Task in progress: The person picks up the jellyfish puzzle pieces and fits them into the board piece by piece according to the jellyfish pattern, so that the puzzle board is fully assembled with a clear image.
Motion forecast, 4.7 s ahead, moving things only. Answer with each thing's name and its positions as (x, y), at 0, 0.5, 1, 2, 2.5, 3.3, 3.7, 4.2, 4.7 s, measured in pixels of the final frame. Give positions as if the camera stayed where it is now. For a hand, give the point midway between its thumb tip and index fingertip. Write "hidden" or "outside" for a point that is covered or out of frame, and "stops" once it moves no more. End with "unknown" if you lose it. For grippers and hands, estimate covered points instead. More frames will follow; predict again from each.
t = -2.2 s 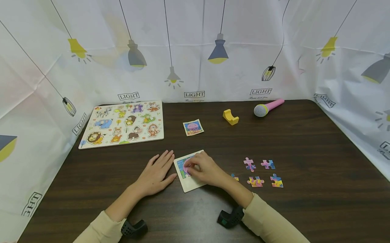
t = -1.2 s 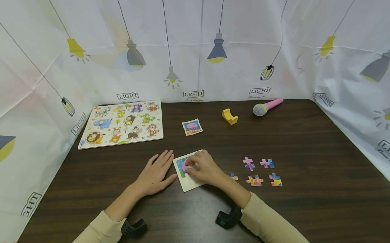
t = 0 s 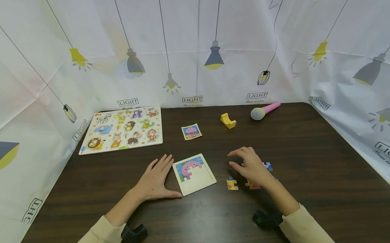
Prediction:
pink and purple puzzle piece: (247, 166) (247, 166) (248, 165) (249, 165) (249, 165) (244, 163) (236, 161) (217, 157) (201, 161)
right hand: (234, 159) (250, 159) (249, 166) (249, 164) (250, 164) (247, 158) (240, 156) (223, 153) (207, 157)

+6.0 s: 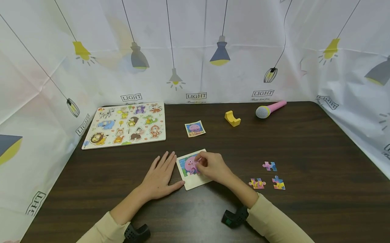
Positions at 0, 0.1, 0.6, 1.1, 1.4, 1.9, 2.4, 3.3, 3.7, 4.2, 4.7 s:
right hand: (203, 163) (203, 163) (201, 164) (201, 164) (201, 164) (201, 165) (203, 165) (237, 157) (256, 155) (271, 159) (270, 164)

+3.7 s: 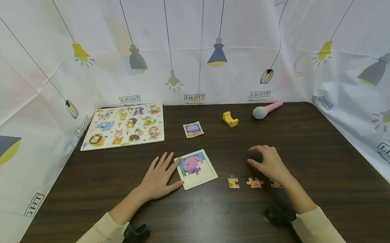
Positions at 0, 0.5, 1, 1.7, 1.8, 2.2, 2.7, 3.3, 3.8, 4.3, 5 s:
pink and blue puzzle piece: (268, 165) (268, 165) (268, 165) (268, 161) (266, 160) (257, 156) (241, 152) (216, 156) (204, 161) stops
right hand: (253, 155) (268, 159) (267, 163) (266, 159) (265, 158) (258, 153) (242, 149) (218, 154) (207, 160) (204, 161) (204, 161)

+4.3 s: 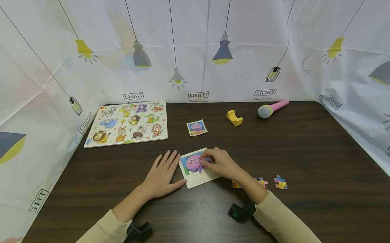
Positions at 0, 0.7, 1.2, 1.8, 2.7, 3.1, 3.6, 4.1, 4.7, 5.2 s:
right hand: (207, 160) (208, 160) (209, 161) (209, 162) (215, 165) (224, 168) (235, 175) (240, 181) (240, 181) (238, 174)

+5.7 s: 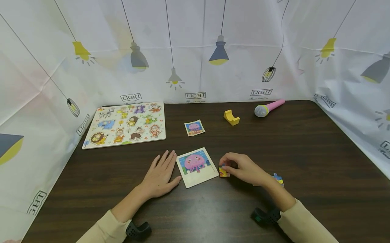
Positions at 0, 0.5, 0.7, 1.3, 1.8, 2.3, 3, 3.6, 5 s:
yellow corner puzzle piece with blue tab: (224, 171) (207, 168) (202, 170) (191, 175) stops
right hand: (227, 166) (211, 163) (206, 164) (196, 168) (195, 170) (195, 172) (196, 173) (196, 174) (229, 170)

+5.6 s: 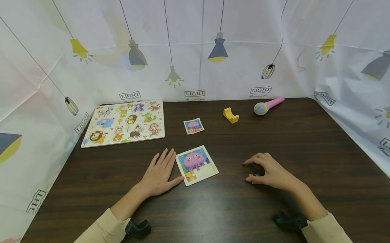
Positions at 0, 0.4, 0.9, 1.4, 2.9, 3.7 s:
yellow and pink puzzle piece: (255, 178) (256, 178) (256, 176) (251, 172) (207, 166) (202, 170)
right hand: (250, 170) (256, 176) (257, 174) (254, 167) (208, 164) (206, 164)

